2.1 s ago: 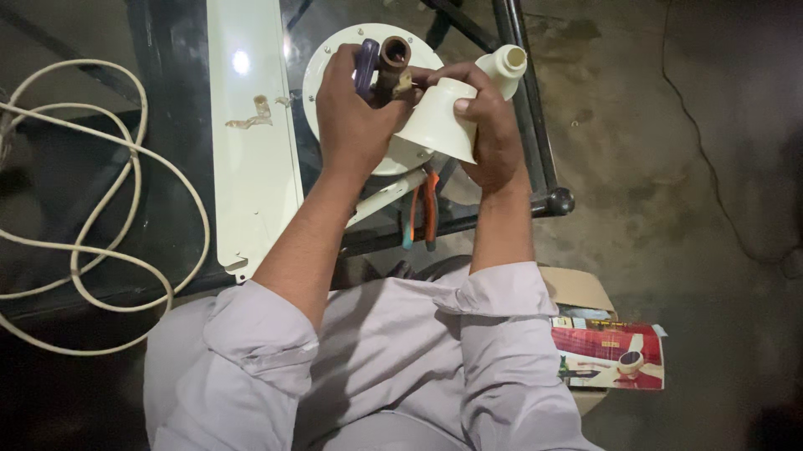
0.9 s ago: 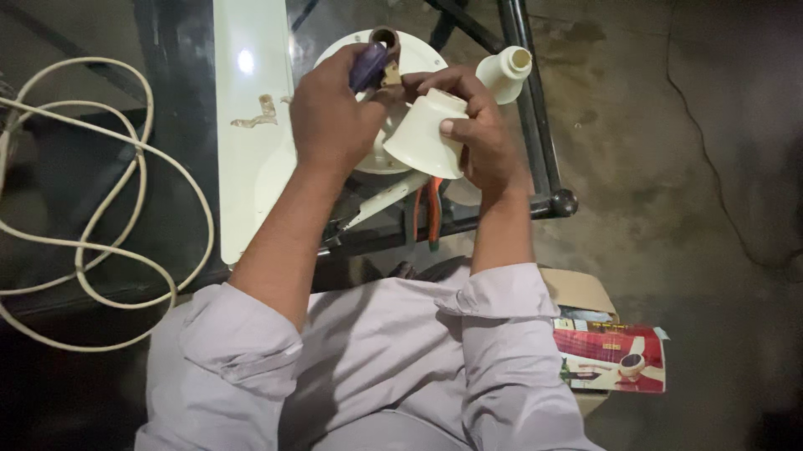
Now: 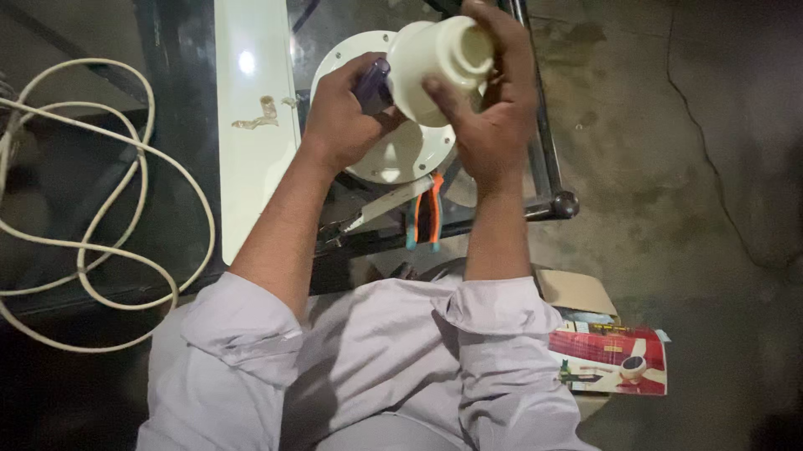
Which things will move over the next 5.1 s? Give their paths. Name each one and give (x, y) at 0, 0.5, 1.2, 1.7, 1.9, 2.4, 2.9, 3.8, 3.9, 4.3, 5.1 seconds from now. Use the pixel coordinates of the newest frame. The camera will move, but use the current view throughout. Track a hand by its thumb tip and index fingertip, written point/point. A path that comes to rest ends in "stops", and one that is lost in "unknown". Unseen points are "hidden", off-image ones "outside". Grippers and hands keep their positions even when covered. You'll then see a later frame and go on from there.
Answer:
cream bell-shaped fan canopy with set screw: (439, 68) (402, 76) (404, 69) (404, 73) (398, 65) (403, 69) (412, 66) (403, 73) (403, 73) (411, 73) (410, 74)
purple-handled screwdriver with red collar: (371, 81) (359, 85) (373, 66) (374, 63) (363, 57) (374, 52) (389, 51) (377, 61) (377, 61) (385, 75) (387, 76)
left hand: (410, 113)/(395, 66) (379, 140)/(364, 48) (412, 100)/(390, 25) (413, 95)/(384, 37) (407, 90)/(372, 37) (415, 90)/(379, 35) (419, 91)/(387, 36) (406, 100)/(384, 38) (405, 103)/(386, 34) (393, 99)/(394, 36) (378, 100)/(393, 49)
right hand: (423, 83)/(475, 22) (372, 97)/(448, 13) (405, 86)/(426, 37) (389, 88)/(425, 41) (393, 88)/(428, 31) (394, 87)/(420, 38) (406, 79)/(424, 37) (393, 88)/(420, 46) (391, 89)/(421, 48) (390, 81)/(426, 45) (389, 75)/(421, 42)

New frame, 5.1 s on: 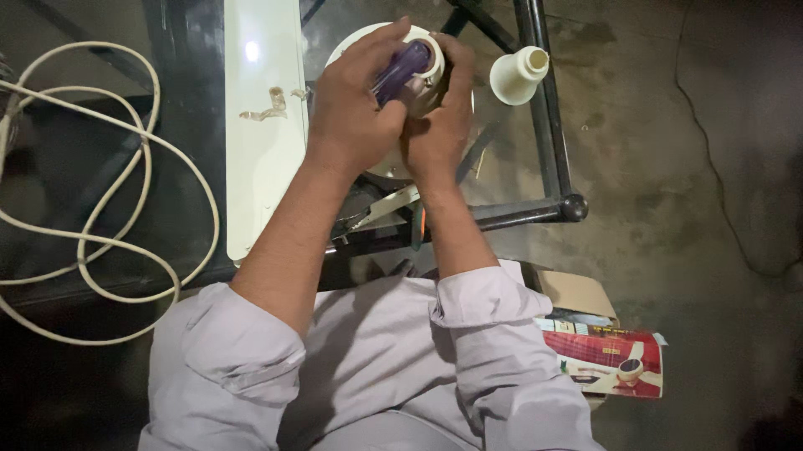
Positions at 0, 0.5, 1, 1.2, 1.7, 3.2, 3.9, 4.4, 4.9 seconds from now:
purple-handled screwdriver with red collar: (400, 73) (401, 72) (399, 76) (399, 77) (388, 67) (404, 44) (395, 44) (388, 47) (382, 48)
left hand: (389, 98)/(408, 45) (402, 90)/(406, 48) (396, 99)/(408, 46) (398, 98)/(409, 44) (396, 95)/(402, 31) (427, 78)/(417, 30) (418, 78)/(409, 27) (417, 83)/(405, 31) (422, 77)/(397, 24)
right hand: (402, 72)/(436, 39) (408, 111)/(467, 34) (422, 99)/(432, 88) (425, 94)/(435, 85) (429, 93)/(437, 88) (444, 95)/(451, 77) (437, 88)/(447, 72) (439, 86)/(447, 73) (438, 80)/(446, 65)

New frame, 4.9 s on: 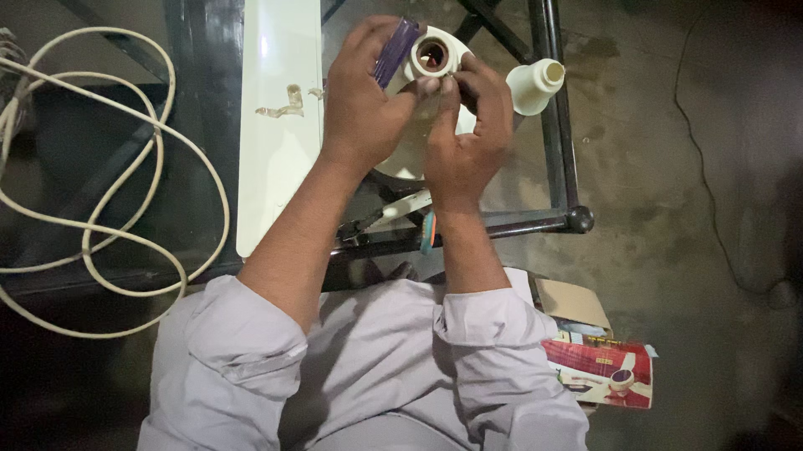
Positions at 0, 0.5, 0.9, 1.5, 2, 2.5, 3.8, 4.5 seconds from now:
cream bell-shaped fan canopy with set screw: (428, 64) (425, 66) (426, 67) (425, 70) (444, 77) (442, 82) (439, 81) (434, 90)
purple-handled screwdriver with red collar: (395, 53) (396, 54) (396, 55) (394, 61) (427, 80) stops
left hand: (433, 82)/(412, 29) (425, 87)/(408, 35) (429, 89)/(410, 36) (438, 93)/(406, 39) (437, 94)/(432, 54) (434, 90)/(433, 55) (417, 93)/(426, 54) (417, 97)/(426, 61)

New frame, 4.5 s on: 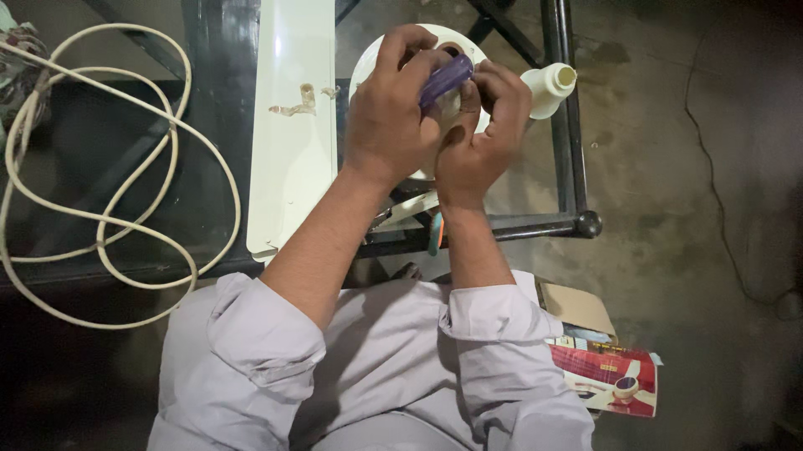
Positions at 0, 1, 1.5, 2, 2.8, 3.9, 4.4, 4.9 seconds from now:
purple-handled screwdriver with red collar: (444, 81) (449, 84) (448, 84) (446, 87) (448, 87) (444, 49) stops
left hand: (431, 99)/(442, 63) (437, 92)/(443, 58) (453, 94)/(445, 64) (427, 108)/(442, 67) (445, 101)/(448, 70) (453, 68)/(445, 39) stops

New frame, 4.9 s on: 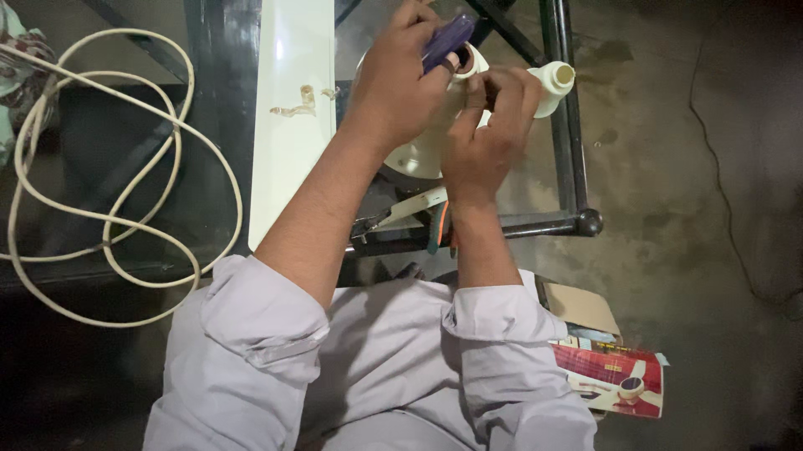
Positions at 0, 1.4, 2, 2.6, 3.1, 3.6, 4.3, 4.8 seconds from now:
cream bell-shaped fan canopy with set screw: (458, 78) (443, 69) (447, 61) (444, 64) (443, 71) stops
purple-handled screwdriver with red collar: (445, 43) (485, 115) (494, 153) (507, 132) (499, 138) (493, 138) (483, 135) (483, 131)
left hand: (448, 62)/(443, 42) (467, 144)/(455, 71) (471, 107)/(466, 86) (448, 95)/(435, 39) (458, 89)/(469, 34) (458, 89)/(473, 37) (461, 90)/(478, 36) (463, 84)/(477, 39)
right hand: (476, 80)/(481, 77) (495, 122)/(501, 98) (502, 180)/(503, 142) (496, 163)/(503, 117) (494, 150)/(505, 115) (482, 150)/(496, 114) (484, 146)/(483, 129) (484, 140)/(487, 125)

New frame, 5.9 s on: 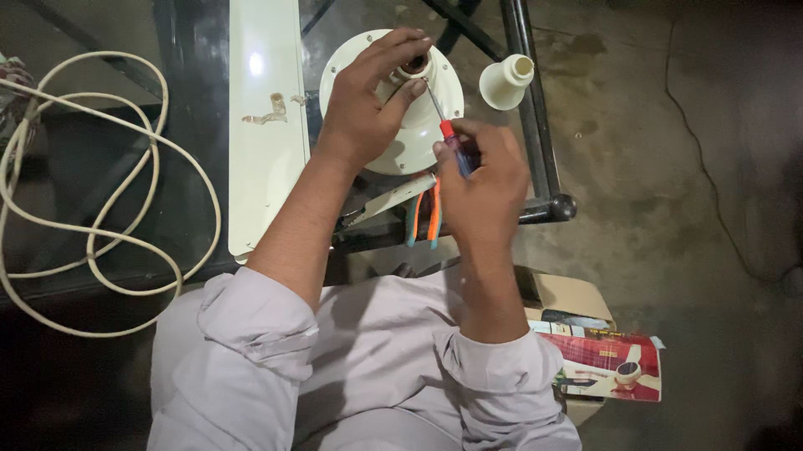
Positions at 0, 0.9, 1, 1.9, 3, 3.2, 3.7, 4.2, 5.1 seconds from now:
left hand: (422, 87)/(427, 43) (422, 89)/(429, 44) (425, 87)/(431, 42) (424, 87)/(429, 42) (425, 82)/(429, 42) (423, 83)/(427, 41) (424, 98)/(414, 23) (421, 92)/(416, 33) (424, 102)/(422, 40)
right hand: (440, 149)/(458, 125) (442, 147)/(458, 117) (441, 146)/(458, 118) (451, 142)/(463, 121) (452, 131)/(447, 130) (435, 148)/(455, 127) (446, 142)/(458, 122) (444, 139)/(451, 124) (436, 145)/(455, 119)

